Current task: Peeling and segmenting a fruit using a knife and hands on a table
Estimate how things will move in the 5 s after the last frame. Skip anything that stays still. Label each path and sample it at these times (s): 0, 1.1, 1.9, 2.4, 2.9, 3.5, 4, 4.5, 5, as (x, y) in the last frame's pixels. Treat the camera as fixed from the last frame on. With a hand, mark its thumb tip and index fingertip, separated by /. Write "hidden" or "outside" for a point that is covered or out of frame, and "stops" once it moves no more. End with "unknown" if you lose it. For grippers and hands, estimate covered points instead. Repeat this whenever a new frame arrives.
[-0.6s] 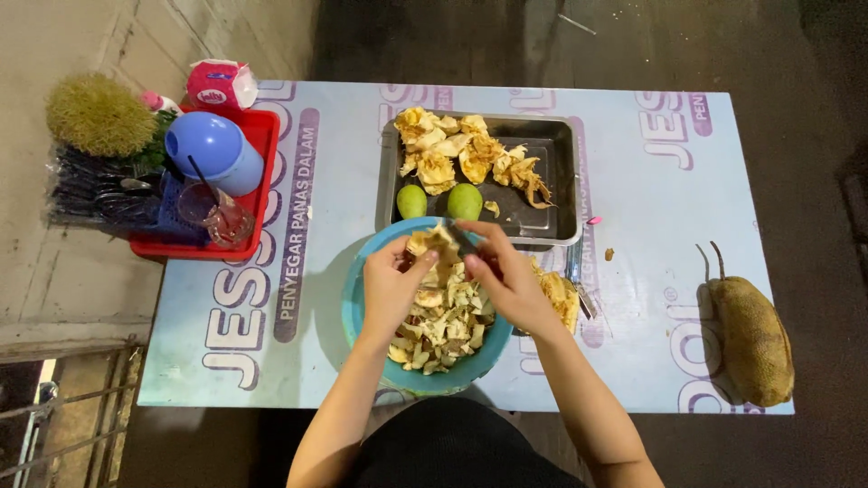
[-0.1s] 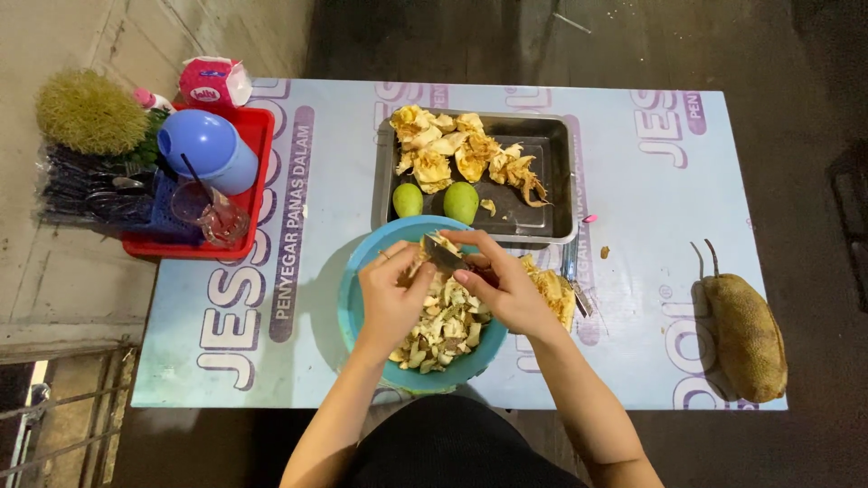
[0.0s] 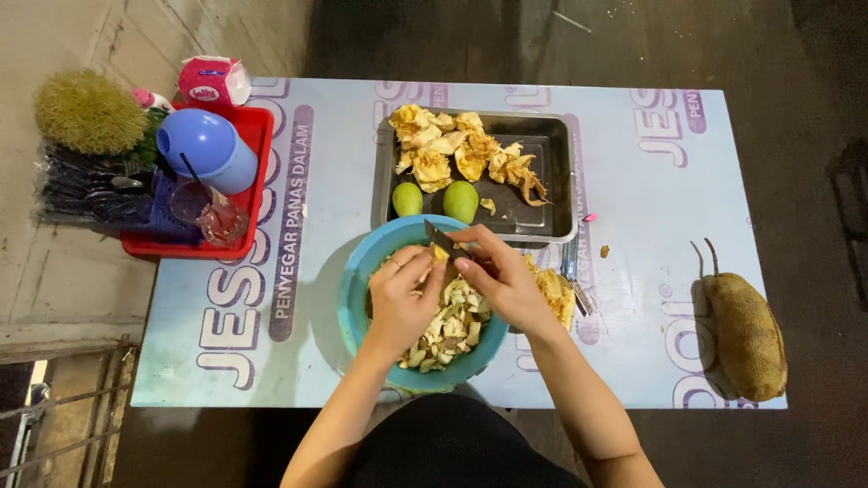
small knife with red handle: (452, 249) (498, 262) (525, 258) (537, 255) (509, 264) (452, 283) (434, 297) (436, 301) (453, 292)
peeled pale jackfruit piece: (435, 256) (460, 247) (504, 160) stops
jackfruit piece with bumpy rind: (552, 291) (552, 291) (552, 291) (522, 282) (458, 285) (409, 284) (388, 278) (408, 265) (402, 259)
left hand: (442, 260)/(443, 266) (446, 234)/(440, 228) (423, 213)/(430, 202) (386, 226)/(393, 211) (433, 264)/(439, 264) (430, 303)/(416, 254) (355, 243)/(427, 248) (388, 233)/(431, 238) (385, 224)/(421, 242)
right hand: (460, 261)/(445, 236) (473, 238)/(482, 232) (539, 205)/(543, 197) (533, 276)/(538, 260) (487, 273)/(494, 251) (467, 292)/(453, 258) (451, 304)/(428, 276) (447, 310)/(429, 266) (456, 305)/(451, 264)

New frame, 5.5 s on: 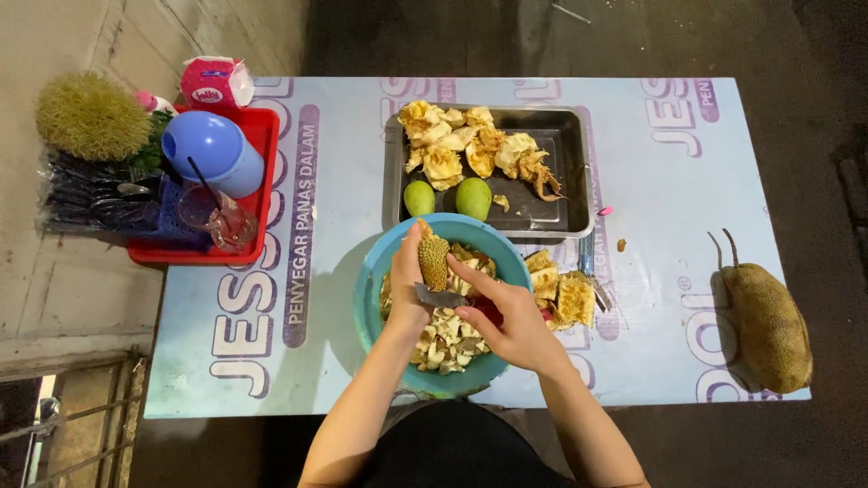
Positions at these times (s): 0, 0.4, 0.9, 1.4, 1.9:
small knife with red handle: (456, 301) (441, 294) (447, 293) (443, 283) (444, 276)
left hand: (414, 227)/(421, 240) (417, 229)/(417, 230) (402, 220)/(419, 235) (417, 227)/(435, 254) (419, 233)/(440, 249)
right hand: (459, 306)/(449, 259) (445, 296)/(446, 261) (437, 299)/(431, 270) (456, 293)/(443, 242) (454, 287)/(442, 250)

